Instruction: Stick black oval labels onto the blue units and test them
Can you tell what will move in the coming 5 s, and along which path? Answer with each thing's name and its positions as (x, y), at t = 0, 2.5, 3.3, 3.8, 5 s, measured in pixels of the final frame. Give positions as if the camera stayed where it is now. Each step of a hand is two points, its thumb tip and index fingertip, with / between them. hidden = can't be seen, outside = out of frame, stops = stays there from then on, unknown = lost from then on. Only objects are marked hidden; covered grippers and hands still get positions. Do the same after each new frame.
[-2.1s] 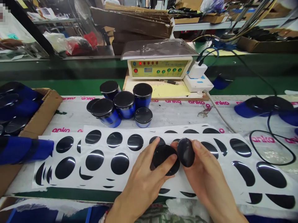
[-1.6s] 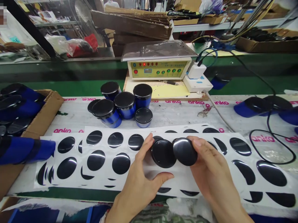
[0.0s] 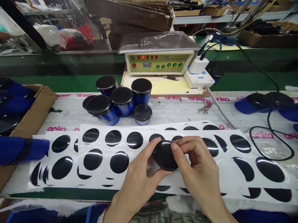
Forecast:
blue unit with black top: (166, 155) (37, 117) (44, 122) stops
stack of two blue units: (22, 150) (64, 103) (51, 103) (52, 101) (44, 99)
black oval label: (167, 155) (31, 113) (39, 119) stops
left hand: (164, 168)/(158, 138) (42, 122)/(4, 111) (43, 127)/(24, 116) (8, 141)/(16, 133) (85, 104)/(59, 84)
right hand: (175, 145)/(179, 154) (58, 108)/(56, 103) (54, 109)/(28, 96) (58, 106)/(28, 94) (233, 127)/(223, 115)

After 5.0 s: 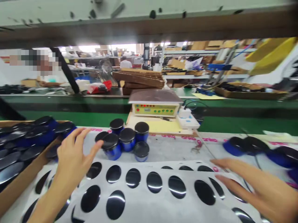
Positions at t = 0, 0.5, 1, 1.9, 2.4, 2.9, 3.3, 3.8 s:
blue unit with black top: (111, 146) hidden hidden (149, 194) stops
black oval label: (177, 186) (177, 186) (177, 186) (179, 191) (184, 188) (184, 209) (151, 194) (151, 194)
right hand: (221, 170)/(210, 157) (203, 126)/(204, 119) (275, 159)/(272, 147) (183, 196)/(175, 195) (185, 187)/(183, 189) (187, 198)/(190, 209) (157, 184)/(160, 196) (155, 183)/(160, 196)

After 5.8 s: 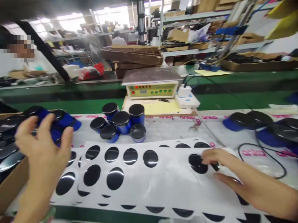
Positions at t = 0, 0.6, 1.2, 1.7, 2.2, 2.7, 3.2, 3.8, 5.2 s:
blue unit with black top: (136, 114) (177, 164) (174, 171) (176, 173) (175, 172) (177, 172) (176, 173) (176, 172) (60, 125)
black oval label: (198, 163) (200, 165) (205, 167) (235, 163) (192, 178) (178, 171) (177, 171) (177, 171) (56, 124)
left hand: (86, 131)/(76, 115) (178, 171)/(173, 142) (177, 182)/(175, 154) (179, 185)/(173, 153) (182, 186)/(172, 153) (183, 187)/(170, 152) (183, 186)/(171, 152) (181, 185)/(171, 151) (67, 126)/(59, 113)
right hand: (213, 174)/(203, 165) (211, 174)/(193, 168) (206, 175)/(201, 172) (249, 169)/(250, 165) (198, 173)/(198, 170) (184, 160)/(187, 170) (182, 160)/(187, 169) (184, 162)/(188, 170) unknown

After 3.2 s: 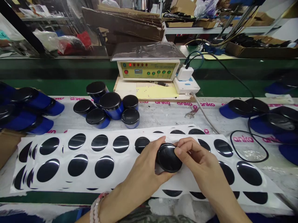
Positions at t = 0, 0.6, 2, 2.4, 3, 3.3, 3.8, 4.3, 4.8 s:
blue unit with black top: (168, 158) (168, 157) (14, 108) (49, 116) stops
blue unit with black top: (112, 105) (112, 105) (112, 105) (112, 105) (119, 142) (119, 146) (140, 160) (144, 160) (144, 160)
black oval label: (169, 157) (169, 157) (14, 106) (47, 112) stops
black oval label: (142, 145) (142, 145) (142, 145) (142, 145) (145, 145) (148, 146) (153, 159) (144, 160) (144, 159)
left hand: (174, 170)/(164, 138) (172, 169)/(165, 137) (31, 108)/(16, 90) (103, 120)/(98, 106) (123, 141)/(108, 122) (124, 148)/(109, 134) (149, 174)/(131, 137) (150, 176)/(133, 137) (149, 175)/(135, 137)

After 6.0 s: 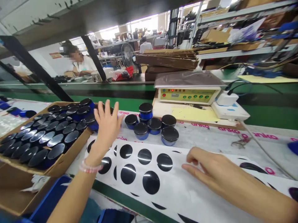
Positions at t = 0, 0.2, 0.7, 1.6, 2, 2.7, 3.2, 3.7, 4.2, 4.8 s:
blue unit with black top: (122, 125) (110, 115) stops
blue unit with black top: (169, 136) (171, 134) (145, 153) (181, 179) (182, 179) (183, 179) (152, 152) (98, 107) stops
blue unit with black top: (145, 111) (145, 111) (145, 111) (145, 111) (145, 111) (145, 111) (145, 111) (145, 111) (148, 114) (159, 168)
black oval label: (121, 123) (109, 112) stops
black oval label: (164, 162) (163, 160) (162, 164) (183, 177) (182, 178) (184, 177) (150, 149) (96, 104) stops
black oval label: (151, 182) (151, 182) (151, 182) (151, 182) (151, 182) (151, 182) (151, 182) (151, 182) (150, 186) (177, 191)
left hand: (127, 115)/(125, 106) (170, 141)/(168, 125) (148, 154)/(135, 140) (184, 197)/(170, 154) (184, 195)/(172, 155) (185, 193)/(175, 157) (156, 162)/(162, 145) (103, 106)/(99, 96) (151, 118)/(144, 105) (161, 174)/(153, 149)
right hand: (182, 163)/(189, 167) (171, 169)/(166, 169) (170, 167)/(153, 166) (193, 168)/(201, 185) (188, 167)/(196, 181) (187, 168)/(194, 180) unknown

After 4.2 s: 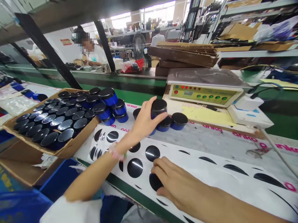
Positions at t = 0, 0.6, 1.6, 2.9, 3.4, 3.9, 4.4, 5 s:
blue unit with black top: (159, 109) (166, 165) (182, 181) (124, 127) (120, 125) stops
blue unit with black top: (149, 125) (149, 125) (149, 125) (149, 125) (147, 125) (132, 143) (177, 177) (179, 178)
black oval label: (156, 181) (189, 191) (184, 179) (122, 125) (119, 122) stops
black oval label: (152, 153) (152, 153) (152, 153) (152, 153) (150, 156) (159, 162) (192, 174) (181, 177)
left hand: (163, 114)/(156, 100) (168, 171)/(162, 145) (187, 196)/(176, 156) (131, 134)/(128, 121) (153, 129)/(146, 114) (131, 142)/(128, 134) (181, 194)/(169, 149) (184, 193)/(170, 150)
right hand: (159, 186)/(152, 179) (200, 196)/(191, 186) (193, 171)/(198, 184) unknown

